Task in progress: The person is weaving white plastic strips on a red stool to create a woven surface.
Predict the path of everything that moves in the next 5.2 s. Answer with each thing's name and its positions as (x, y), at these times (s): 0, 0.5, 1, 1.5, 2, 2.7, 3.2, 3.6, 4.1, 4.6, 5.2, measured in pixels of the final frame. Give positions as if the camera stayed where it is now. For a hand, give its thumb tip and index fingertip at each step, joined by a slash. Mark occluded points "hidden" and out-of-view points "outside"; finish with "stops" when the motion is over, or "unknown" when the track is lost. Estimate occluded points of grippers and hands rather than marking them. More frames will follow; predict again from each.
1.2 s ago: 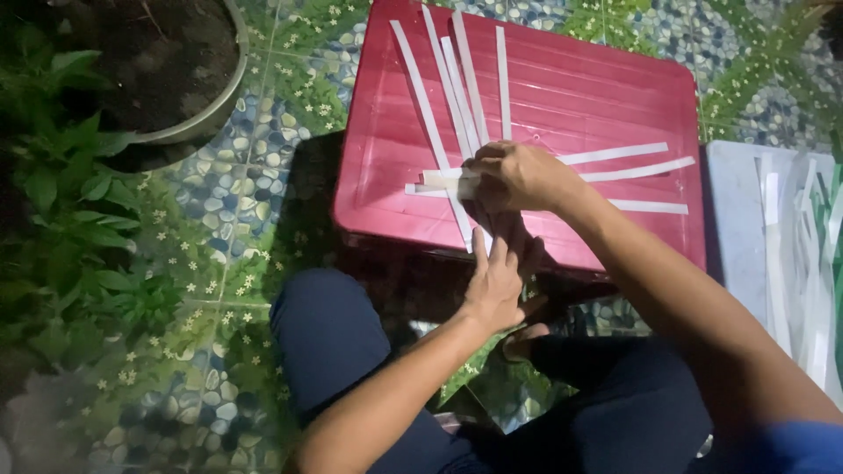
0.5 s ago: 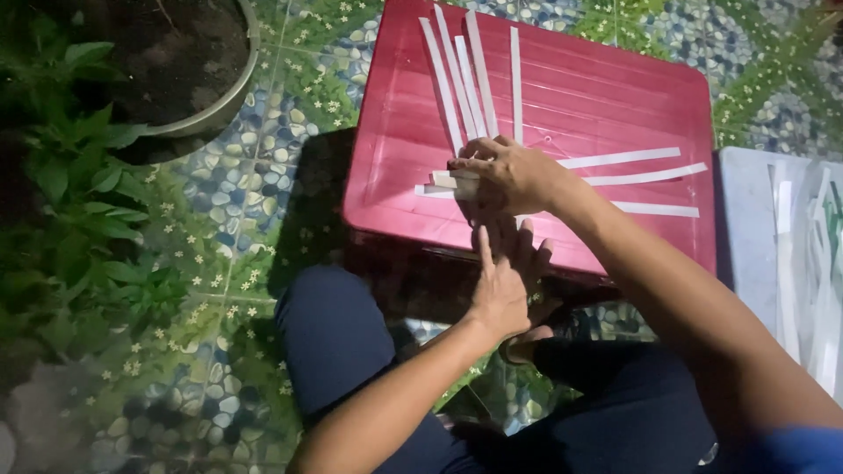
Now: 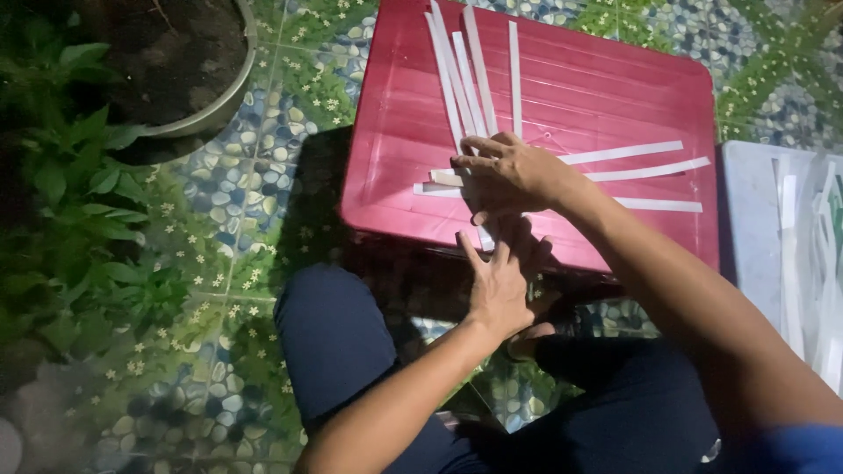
white plastic strip: (518, 134) (518, 134) (518, 134) (518, 144) (521, 149) (523, 150) (535, 154) (543, 161) (517, 164) stops
left hand: (518, 307)/(513, 273) (542, 304)/(526, 270) (477, 164)/(472, 120) (472, 171)/(467, 136) (473, 172)/(471, 136) stops
right hand: (479, 225)/(458, 161) (481, 233)/(469, 170) (503, 167)/(482, 130) (487, 229)/(478, 139) (488, 216)/(482, 166) (507, 214)/(494, 162) (513, 204)/(498, 159) (547, 211)/(529, 133) (527, 216)/(511, 143) (532, 211)/(518, 138) (531, 215)/(523, 150)

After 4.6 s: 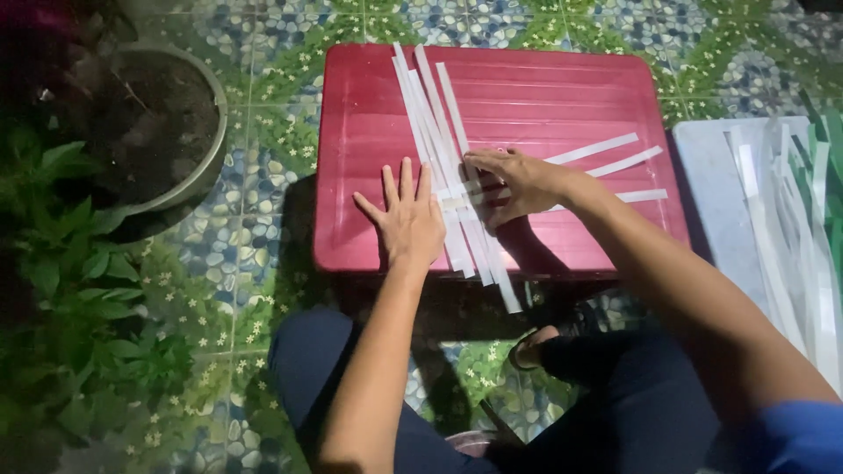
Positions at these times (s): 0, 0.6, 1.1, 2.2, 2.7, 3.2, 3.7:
white plastic strip: (474, 186) (473, 181) (479, 180) (496, 178) stops
left hand: (433, 200)/(426, 166) (433, 200)/(426, 167) (434, 197)/(433, 165) (450, 183)/(455, 155) stops
right hand: (492, 227)/(468, 161) (494, 230)/(476, 170) (494, 225)/(480, 177) (521, 222)/(519, 179) (507, 217)/(499, 191) (508, 219)/(502, 180) (506, 217)/(501, 182)

